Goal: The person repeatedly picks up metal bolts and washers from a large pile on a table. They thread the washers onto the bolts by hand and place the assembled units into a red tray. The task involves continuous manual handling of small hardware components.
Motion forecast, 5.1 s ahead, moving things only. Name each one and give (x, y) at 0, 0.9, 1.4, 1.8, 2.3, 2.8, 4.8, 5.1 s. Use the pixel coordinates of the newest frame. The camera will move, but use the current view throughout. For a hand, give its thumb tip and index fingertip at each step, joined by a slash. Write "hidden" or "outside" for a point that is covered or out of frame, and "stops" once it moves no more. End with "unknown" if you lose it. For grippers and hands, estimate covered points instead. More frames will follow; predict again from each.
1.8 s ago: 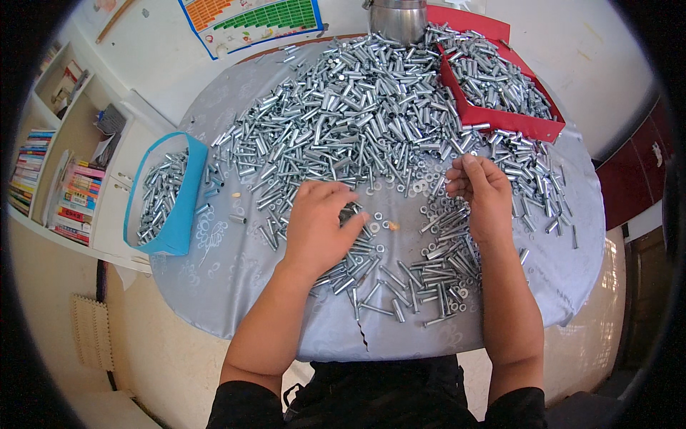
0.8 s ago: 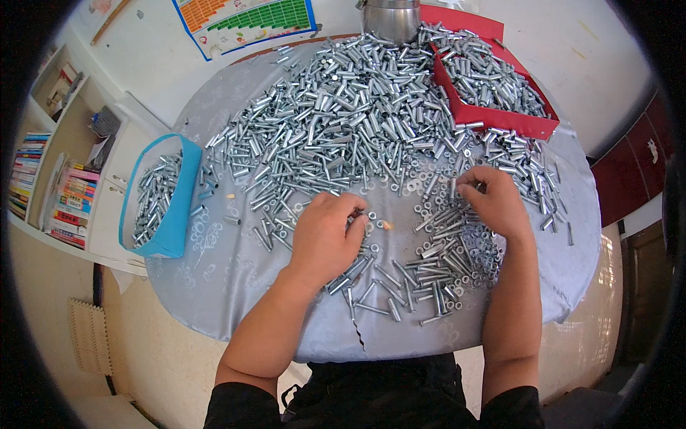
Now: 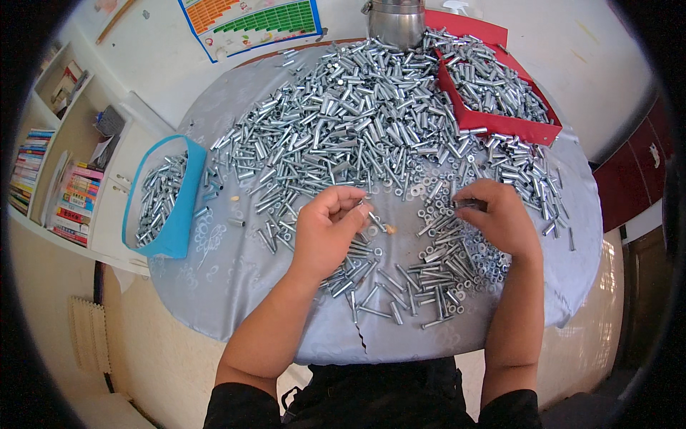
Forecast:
steel bolt: (370, 216) (379, 209) (384, 210) (382, 214) (366, 195) (370, 197) (377, 204) (378, 204)
steel sleeve tube: hidden (404, 219) (406, 206) (398, 211) (375, 191) (379, 194) (389, 201) (388, 202)
left hand: (364, 209)/(364, 197) (368, 207)/(369, 195) (376, 212)/(382, 203) (384, 222)/(388, 207) (362, 202)/(364, 190) (366, 203)/(368, 192) (373, 209)/(377, 198) (373, 210)/(376, 198)
right hand: (466, 217)/(463, 201) (415, 232)/(413, 215) (418, 213)/(416, 201) (416, 218)/(416, 210) (437, 192)/(437, 186) (422, 195)/(422, 189) (422, 218)/(420, 209) (419, 215)/(420, 209)

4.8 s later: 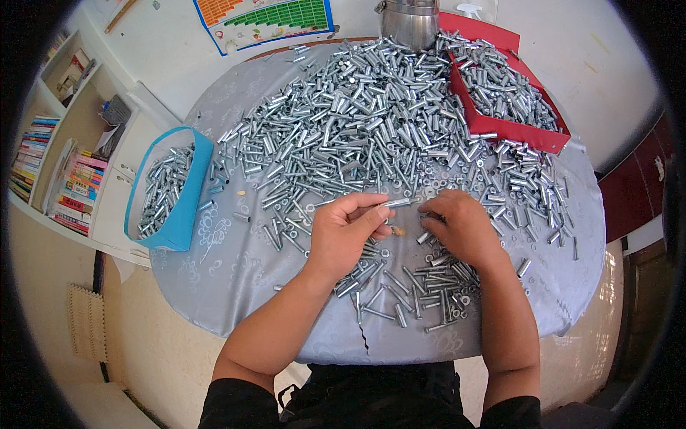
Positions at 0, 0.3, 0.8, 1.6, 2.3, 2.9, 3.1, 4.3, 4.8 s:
steel bolt: (386, 205) (386, 205) (386, 206) (360, 186) (383, 204) (388, 210) stops
steel sleeve tube: (398, 203) (397, 203) (398, 204) (370, 182) (394, 201) (402, 208) stops
small steel washer: hidden hidden (417, 201) (382, 179) (408, 198) (417, 207) stops
left hand: (382, 210)/(386, 199) (382, 211)/(385, 199) (383, 211)/(386, 200) (356, 192)/(359, 180) (379, 209)/(382, 197) (387, 215)/(391, 203) stops
right hand: (430, 221)/(428, 211) (427, 218)/(427, 212) (422, 207)/(422, 200) (398, 237)/(401, 225) (425, 205)/(421, 194) (427, 199)/(426, 211) (424, 205)/(422, 209) (423, 204)/(418, 210) (420, 211)/(417, 210)

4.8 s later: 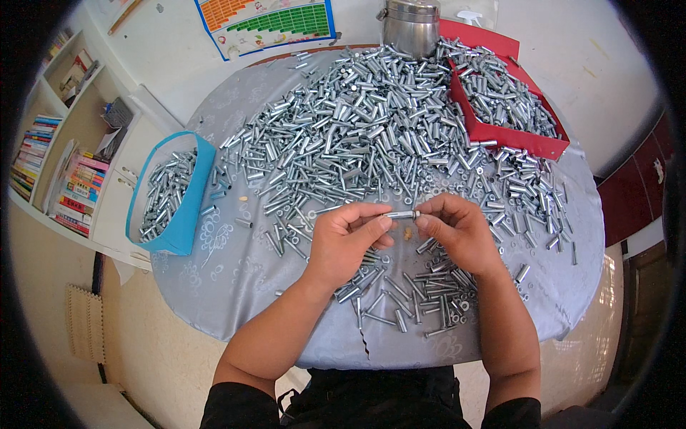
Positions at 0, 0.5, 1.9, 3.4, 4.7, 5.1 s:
steel bolt: hidden hidden hidden (371, 230) (379, 210) (381, 209)
left hand: (385, 220)/(390, 210) (387, 224)/(391, 211) (356, 204)/(357, 187) (373, 236)/(373, 229) (365, 208)/(363, 197) (366, 208)/(366, 198)
right hand: (420, 218)/(417, 217) (421, 219)/(419, 225) (480, 173)/(465, 160) (433, 237)/(434, 228) (425, 221)/(423, 212) (424, 220)/(422, 211)

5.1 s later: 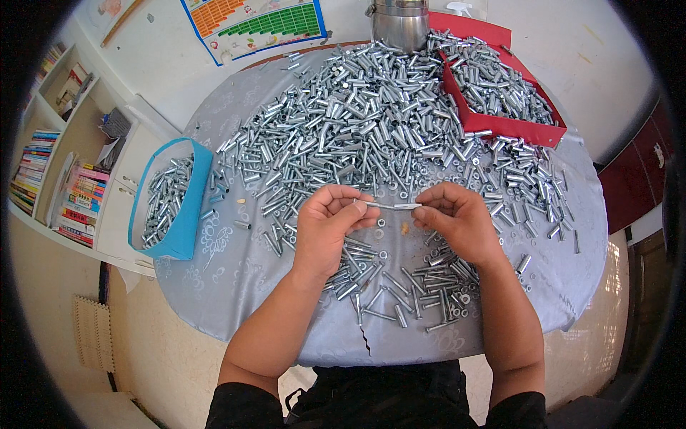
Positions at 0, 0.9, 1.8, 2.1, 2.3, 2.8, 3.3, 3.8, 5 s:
steel bolt: (376, 205) (358, 194) (371, 198) (377, 203) (379, 207) (378, 208) (379, 207) (381, 209) (347, 187)
steel sleeve tube: (407, 206) (369, 189) (380, 196) (388, 201) (392, 203) (391, 207) (392, 205) (393, 206) (358, 181)
small steel washer: hidden hidden hidden (416, 199) (412, 200) (406, 206) (405, 205) (406, 206) (368, 178)
left hand: (361, 204)/(361, 195) (356, 200)/(362, 187) (365, 204)/(370, 192) (372, 210)/(377, 196) (376, 212)/(381, 199) (376, 213)/(382, 200) (376, 213)/(383, 200) (377, 215)/(383, 202) (341, 192)/(347, 180)
right hand: (420, 214)/(418, 205) (452, 179)/(450, 182) (431, 203)/(437, 194) (423, 204)/(426, 200) (419, 205)/(420, 200) (419, 210)/(415, 203) (432, 228)/(433, 222) (433, 229)/(432, 222) (397, 230)/(388, 215)

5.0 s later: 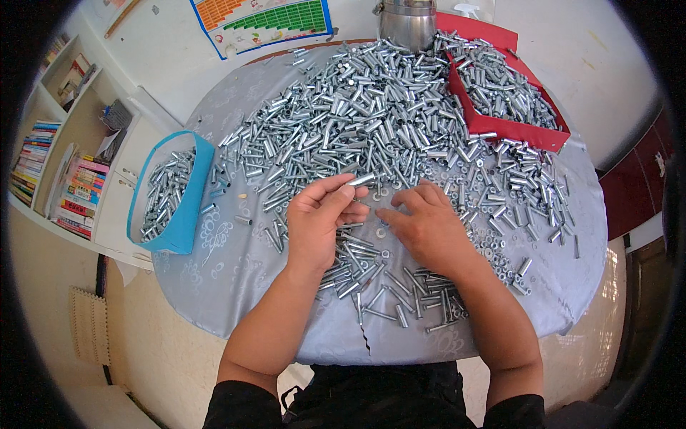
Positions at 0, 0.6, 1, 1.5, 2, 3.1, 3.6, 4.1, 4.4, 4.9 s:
steel bolt: (352, 184) (370, 196) (380, 202) (385, 209) (385, 207) (383, 208) (383, 209) (385, 211) (393, 220) hidden
steel sleeve tube: (362, 179) (381, 193) (392, 200) (399, 208) (399, 206) (396, 207) (396, 208) (399, 210) (406, 216) hidden
small steel washer: (373, 176) (393, 191) (406, 198) (413, 207) (413, 205) (409, 208) (410, 209) (414, 210) hidden hidden
left hand: (345, 189)/(351, 178) (365, 201)/(370, 189) (376, 209)/(381, 195) (382, 215)/(389, 200) (382, 213)/(388, 200) (379, 212)/(387, 199) (379, 213)/(387, 201) (381, 215)/(388, 202) (372, 209)/(370, 185) (360, 200)/(358, 180)
right hand: (400, 229)/(391, 214) (411, 218)/(410, 205) (419, 207)/(416, 193) (420, 211)/(418, 207) (421, 205)/(418, 203) (417, 213)/(415, 210) (416, 215)/(415, 206) (417, 217)/(414, 210) (425, 217)/(421, 217) (479, 166)/(462, 147)

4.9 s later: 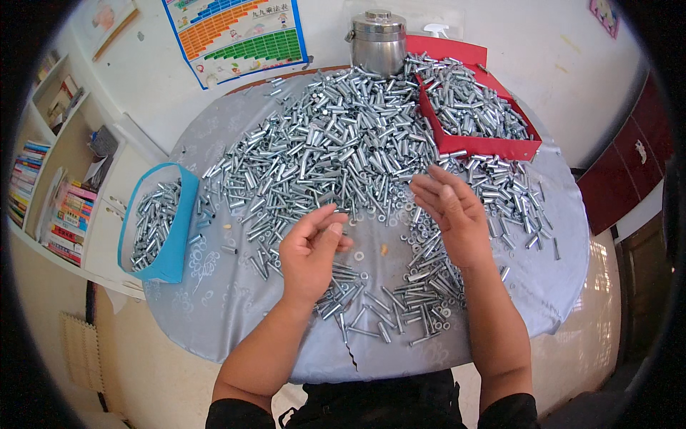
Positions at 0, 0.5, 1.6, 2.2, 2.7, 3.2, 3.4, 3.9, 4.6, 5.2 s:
steel bolt: hidden hidden hidden (347, 237) (364, 240) (365, 241) (364, 240) (359, 248) (342, 222) (345, 221)
steel sleeve tube: hidden hidden hidden hidden (402, 232) (393, 229) (383, 235) (371, 245) (351, 219) (353, 218)
left hand: (336, 228)/(333, 209) (335, 236)/(337, 223) (338, 232)/(335, 230) (348, 240)/(351, 232) (354, 246)/(363, 235) (357, 246)/(366, 237) (355, 244)/(365, 234) (365, 255)/(371, 225) (340, 229)/(344, 217) (341, 229)/(343, 217)
right hand: (446, 187)/(431, 169) (436, 192)/(425, 196) (447, 188)/(436, 191) (425, 252)/(424, 246) (413, 246)/(408, 236) (402, 228)/(401, 219) (396, 238)/(393, 227) (389, 252)/(385, 240) (412, 225)/(411, 218) (402, 222)/(401, 217)

